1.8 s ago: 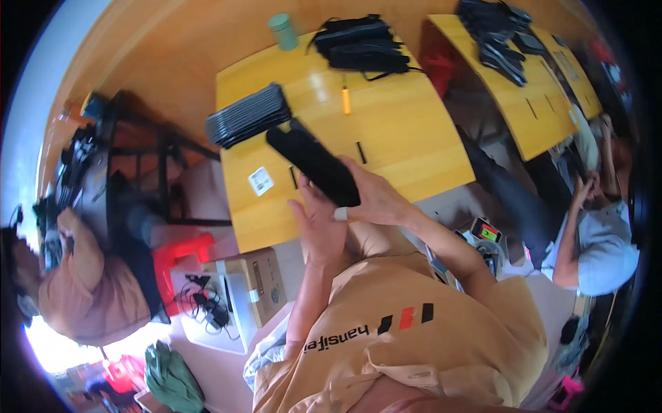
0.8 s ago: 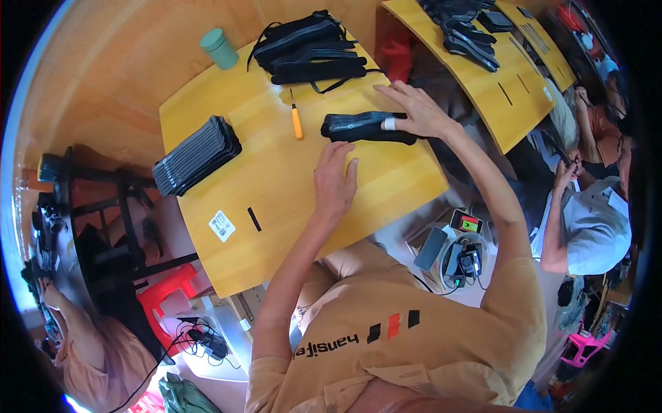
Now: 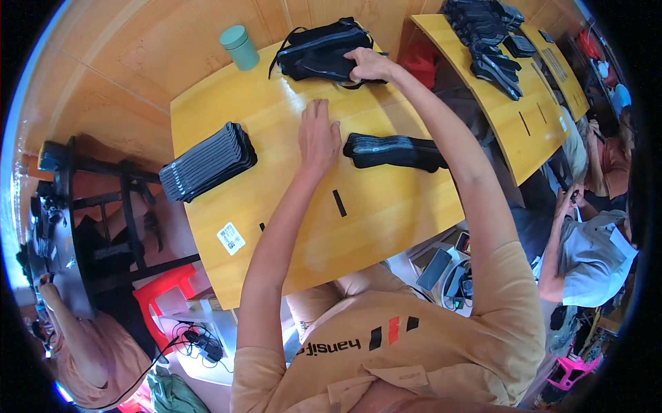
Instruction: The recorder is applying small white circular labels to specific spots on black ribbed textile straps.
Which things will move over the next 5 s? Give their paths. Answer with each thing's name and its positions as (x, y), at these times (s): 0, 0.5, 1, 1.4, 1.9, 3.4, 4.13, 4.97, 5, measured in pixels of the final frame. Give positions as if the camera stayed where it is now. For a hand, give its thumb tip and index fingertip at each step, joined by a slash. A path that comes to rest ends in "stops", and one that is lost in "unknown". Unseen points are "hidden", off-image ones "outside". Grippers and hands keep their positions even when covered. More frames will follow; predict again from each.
bundle of black ribbed straps: (336, 66) (343, 82) (352, 65) (474, 57) (398, 112) (404, 241) (329, 245) (395, 178) (397, 181)
left hand: (335, 121)/(330, 103) (302, 82)/(311, 57) (312, 83)/(332, 66) (312, 83)/(334, 66) (335, 121)/(335, 100) (202, 357)/(210, 332) (367, 274)/(357, 259) (384, 222)/(373, 190) (385, 213)/(374, 175)
right hand: (353, 78)/(343, 58) (354, 98)/(342, 73) (360, 86)/(355, 63) (485, 48)/(481, 44) (410, 88)/(372, 72) (419, 238)/(388, 233) (349, 292)/(343, 238) (417, 197)/(412, 169) (419, 197)/(416, 169)

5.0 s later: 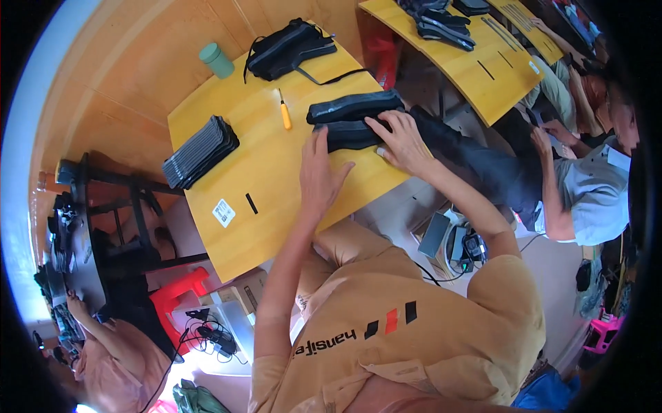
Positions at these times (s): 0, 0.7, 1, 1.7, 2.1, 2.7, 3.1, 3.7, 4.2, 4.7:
bundle of black ribbed straps: (355, 134) (373, 135) stops
bundle of black ribbed straps: hidden (294, 52) (294, 52) (294, 52) (287, 62) (291, 65) outside (477, 9) (541, 10) hidden
thin bunch of black straps: hidden hidden hidden hidden hidden hidden hidden (322, 29) (499, 58) (451, 78)
thin dark ribbon: hidden hidden hidden hidden hidden hidden (325, 9) (372, 11) hidden hidden
left hand: (352, 166)/(331, 131) (355, 130)/(329, 85) (284, 59)/(272, 37) (291, 55)/(284, 40) (294, 62)/(284, 43) (294, 65)/(284, 43) (294, 63)/(285, 44) (294, 65)/(286, 45) (285, 59)/(267, 36) (410, 131)/(394, 59)
right hand: (385, 150)/(369, 121) (362, 76)/(358, 58) (328, 58)/(324, 38) (326, 64)/(317, 55) (312, 72)/(299, 63) (315, 73)/(305, 68) outside (503, 4)/(502, 1) outside unknown

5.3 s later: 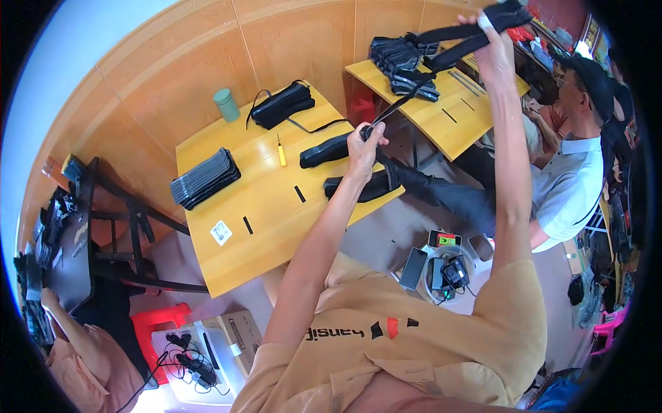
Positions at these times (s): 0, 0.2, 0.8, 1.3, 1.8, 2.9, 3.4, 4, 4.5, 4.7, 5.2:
bundle of black ribbed straps: (478, 31) (489, 66) (383, 187) (360, 197) (353, 193) (338, 186) stops
thin bunch of black straps: (393, 107) (413, 119) (357, 142) (352, 146) (352, 147) (289, 219) (301, 249) (330, 160) stops
thin dark ribbon: hidden hidden (291, 106) (277, 121) (279, 116) (206, 187) (233, 261) (184, 326) (314, 237) (316, 225) (309, 253)
left hand: (387, 125)/(385, 135) (411, 134)/(404, 142) (320, 113)/(328, 126) (309, 121)/(320, 131) (315, 122)/(324, 132) (239, 199)/(262, 189) (174, 263)/(181, 274) (166, 302)/(181, 312) (302, 240)/(303, 248) (291, 236)/(295, 247) (250, 264)/(261, 274)
right hand: (482, 18)/(478, 16) (492, 55)/(491, 55) (403, 187)/(388, 173) (364, 210)/(351, 186) (350, 197)/(344, 172) (306, 237)/(293, 224) (323, 245)/(321, 237) (340, 160)/(331, 149) (326, 245)/(313, 235) (337, 219)/(323, 214) (363, 211)/(348, 208)

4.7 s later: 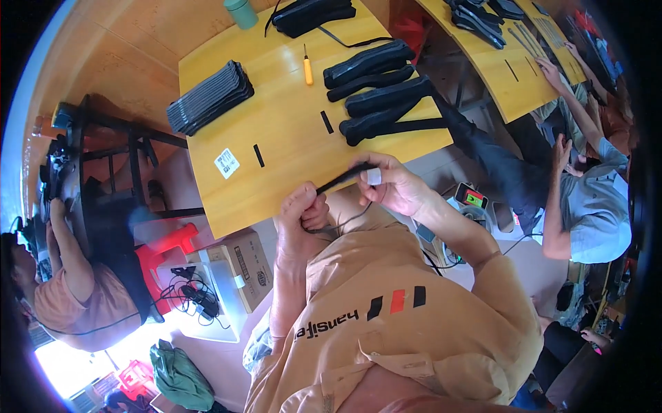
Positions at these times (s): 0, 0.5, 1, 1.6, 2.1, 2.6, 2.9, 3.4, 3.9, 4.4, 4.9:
thin dark ribbon: (343, 178) (330, 221) (434, 178) (384, 178) hidden hidden hidden hidden hidden hidden hidden
left hand: (309, 190)/(312, 203) (254, 232)/(268, 240) (295, 229)/(300, 223) (299, 247)/(303, 242) (286, 209)/(288, 203) (287, 48)/(277, 39) (291, 32)/(268, 26) (302, 37)/(292, 14) (305, 37)/(288, 16) (301, 36)/(273, 19) (299, 37)/(281, 26)
right hand: (371, 175)/(353, 162) (409, 176)/(389, 164) (447, 166)/(439, 182) (409, 140)/(403, 146) (486, 131)/(484, 123) (348, 15)/(344, 11) outside (291, 15)/(282, 11) (289, 13)/(282, 8) (302, 23)/(292, 14) (300, 31)/(286, 22)

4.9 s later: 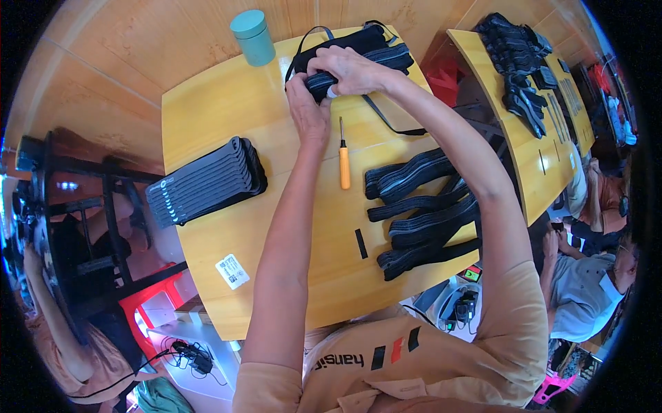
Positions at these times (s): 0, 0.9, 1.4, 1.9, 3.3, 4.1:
few black straps with a logo: hidden hidden hidden hidden (375, 104) (437, 197)
bundle of black ribbed straps: (360, 71) (353, 69) (348, 63) (354, 71) (351, 82) (354, 79)
left hand: (327, 95)/(307, 76) (331, 96)/(313, 89) (324, 96)/(312, 76) (410, 64)/(392, 43) (365, 95)/(369, 57) (386, 135)/(374, 96)
right hand: (332, 90)/(316, 74) (399, 48)/(397, 49) (390, 45)/(400, 36) (394, 70)/(407, 56) (400, 111)/(399, 99) (486, 196)/(480, 180)

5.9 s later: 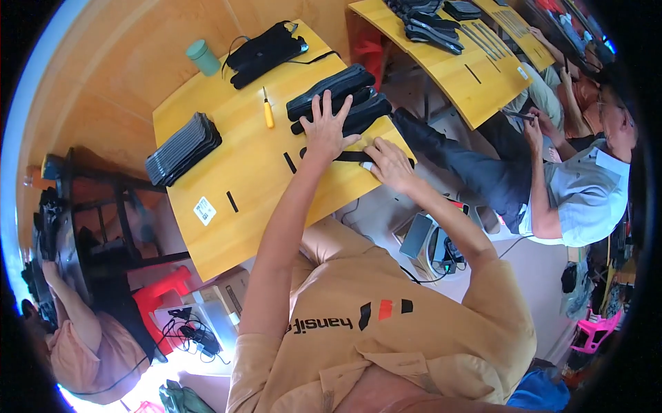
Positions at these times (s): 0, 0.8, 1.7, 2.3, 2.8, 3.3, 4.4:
few black straps with a logo: (354, 157) (310, 205) (225, 259) (251, 216) (299, 159) (301, 151) (210, 252)
orange-handled awl: (268, 114) (268, 114) (268, 114) (268, 114) (268, 114) (268, 114) (275, 135)
left hand: (356, 140)/(349, 97) (296, 222)/(293, 203) (231, 262)/(240, 253) (255, 217)/(266, 212) (307, 160)/(308, 159) (312, 150)/(314, 155) (209, 258)/(216, 241)
right hand: (367, 166)/(367, 151) (326, 215)/(316, 206) (280, 230)/(282, 236) (399, 79)/(398, 75) (384, 62)/(365, 60) (375, 65)/(362, 68) (266, 127)/(256, 128)

